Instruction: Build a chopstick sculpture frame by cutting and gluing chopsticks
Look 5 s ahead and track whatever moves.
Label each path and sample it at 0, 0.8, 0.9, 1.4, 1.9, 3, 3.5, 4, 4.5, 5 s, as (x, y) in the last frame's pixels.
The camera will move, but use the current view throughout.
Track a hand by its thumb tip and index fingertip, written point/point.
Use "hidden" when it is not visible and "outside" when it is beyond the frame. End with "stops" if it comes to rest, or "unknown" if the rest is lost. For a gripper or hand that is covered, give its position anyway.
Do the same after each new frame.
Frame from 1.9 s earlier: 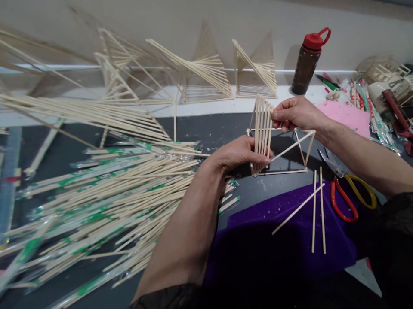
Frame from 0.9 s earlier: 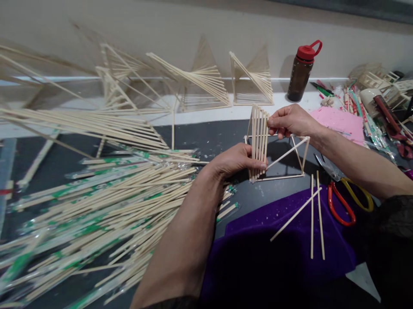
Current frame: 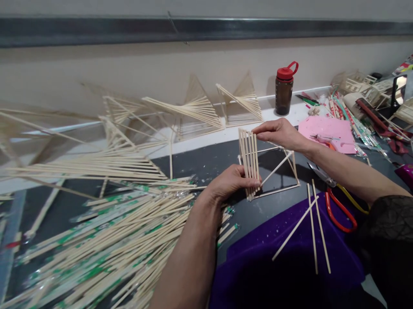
right hand: (256, 138)/(251, 137) (255, 135)/(248, 136) (255, 135)/(249, 136) (271, 117)/(266, 111) (272, 195)/(273, 193) (264, 185)/(264, 184) (265, 188)/(263, 185) (265, 184)/(265, 183) stops

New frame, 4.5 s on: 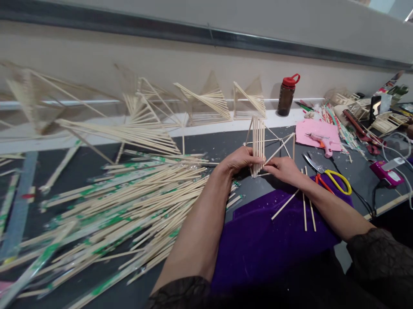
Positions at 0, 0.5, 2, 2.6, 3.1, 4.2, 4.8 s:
right hand: (264, 168)/(263, 168) (263, 166)/(264, 168) (262, 165)/(263, 166) (268, 165)/(272, 167) (267, 124)/(267, 125) (251, 127)/(261, 128) (250, 126)/(258, 126)

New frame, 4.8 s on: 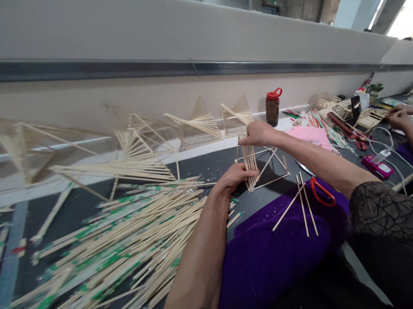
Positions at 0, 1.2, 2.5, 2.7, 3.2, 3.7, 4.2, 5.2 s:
pink hot glue gun: (314, 145) (314, 145) (314, 145) (314, 145) (314, 145) (314, 145) (317, 143) (297, 180)
right hand: (240, 143)/(249, 140) (233, 138)/(245, 139) (278, 132)/(273, 133) (278, 161)/(272, 165) (291, 183)/(288, 185) (328, 155)/(326, 157) (322, 145)/(323, 149) (297, 195)/(300, 199)

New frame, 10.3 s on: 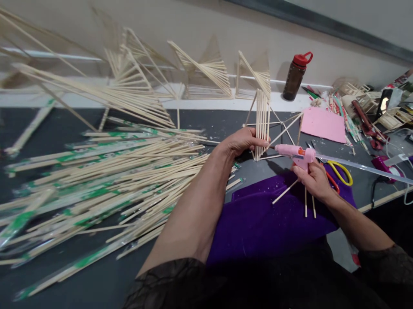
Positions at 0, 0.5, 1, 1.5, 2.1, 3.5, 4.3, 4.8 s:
pink hot glue gun: (299, 155) (303, 157) (300, 157) (299, 156) (299, 157) (304, 157) (312, 157) (361, 139)
right hand: (294, 169)/(293, 169) (295, 169)/(295, 172) (294, 168)/(293, 171) (293, 168)/(293, 171) (293, 168)/(293, 171) (297, 169)/(299, 177) (298, 169)/(301, 179) (329, 144)/(322, 148)

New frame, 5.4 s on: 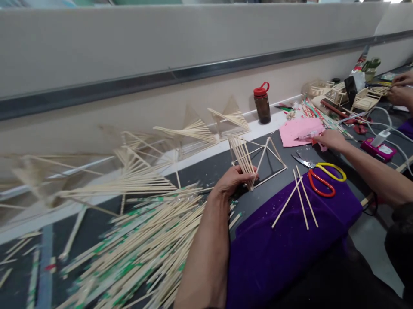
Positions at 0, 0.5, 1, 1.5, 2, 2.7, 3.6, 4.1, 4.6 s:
pink hot glue gun: (314, 136) (309, 129) stops
right hand: (313, 139)/(323, 142) (251, 132)/(246, 136) (238, 140)/(236, 142) (237, 140)/(238, 143) (237, 141)/(238, 142) (238, 140)/(239, 143) (238, 141)/(236, 142) (238, 141)/(237, 143) (238, 140)/(240, 143)

